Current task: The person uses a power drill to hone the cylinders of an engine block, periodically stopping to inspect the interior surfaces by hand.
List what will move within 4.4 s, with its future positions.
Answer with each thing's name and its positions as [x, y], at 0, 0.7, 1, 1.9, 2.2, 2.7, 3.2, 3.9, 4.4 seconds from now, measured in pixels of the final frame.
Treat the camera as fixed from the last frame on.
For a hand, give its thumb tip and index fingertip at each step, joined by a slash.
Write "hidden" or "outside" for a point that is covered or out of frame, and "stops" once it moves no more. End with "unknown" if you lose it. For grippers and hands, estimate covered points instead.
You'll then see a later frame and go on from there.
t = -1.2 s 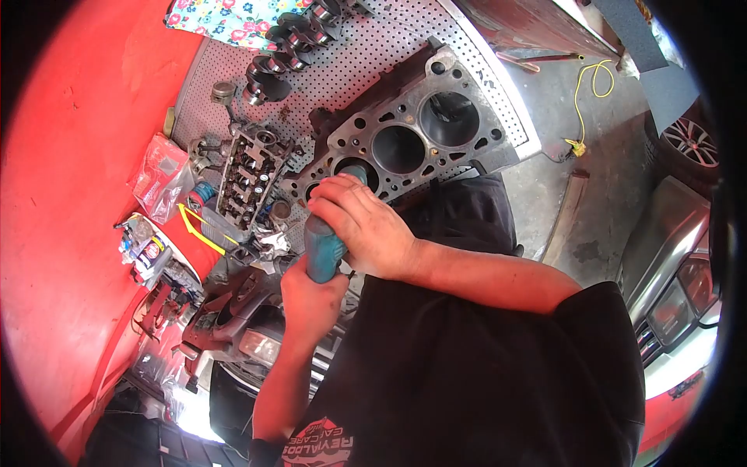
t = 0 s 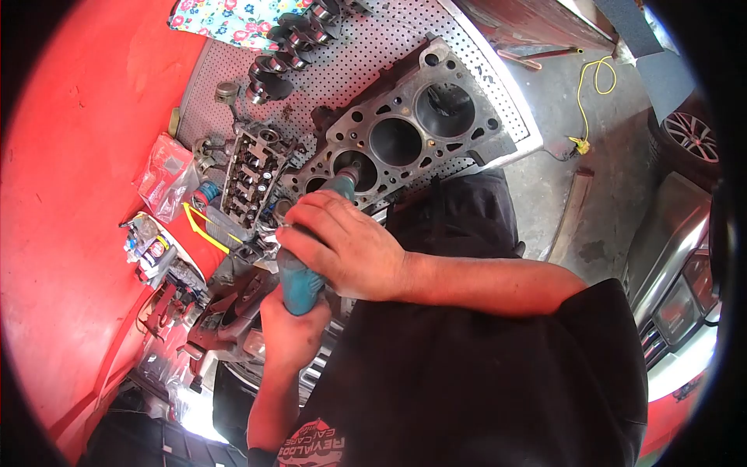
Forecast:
teal power drill with honing attachment: [310, 248] [297, 275] [303, 265] [330, 219] [332, 209] [326, 214] [315, 340] [460, 390] [516, 370]
left hand: [321, 298]/[317, 293] [307, 338]/[304, 323] [310, 327]/[306, 314] [336, 267]/[329, 264] [339, 253]/[335, 247] [336, 253]/[334, 248] [352, 375]/[311, 357] [426, 359]/[436, 362] [368, 215]/[357, 179]
right hand: [312, 262]/[281, 235] [295, 302]/[255, 289] [297, 292]/[262, 271] [334, 231]/[310, 191] [346, 221]/[320, 179] [343, 221]/[315, 181] [319, 389]/[295, 403] [448, 414]/[455, 352] [500, 389]/[525, 337]

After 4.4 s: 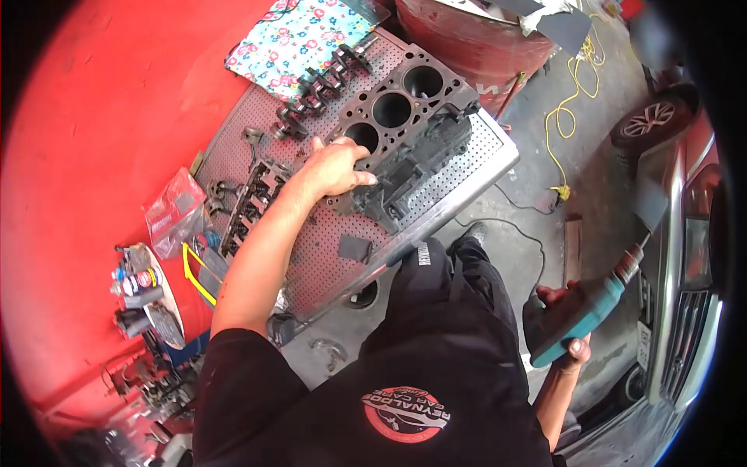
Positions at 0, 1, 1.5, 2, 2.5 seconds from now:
teal power drill with honing attachment: [580, 313] [510, 262] [518, 251] [520, 252] [525, 262]
left hand: [371, 182]/[361, 158] [325, 165]/[353, 146] [308, 149]/[349, 137] [341, 187]/[356, 159] [340, 179]/[356, 154]
right hand: [573, 342]/[569, 276] [502, 280]/[500, 245] [513, 263]/[506, 237] [517, 263]/[507, 237] [521, 277]/[513, 243]

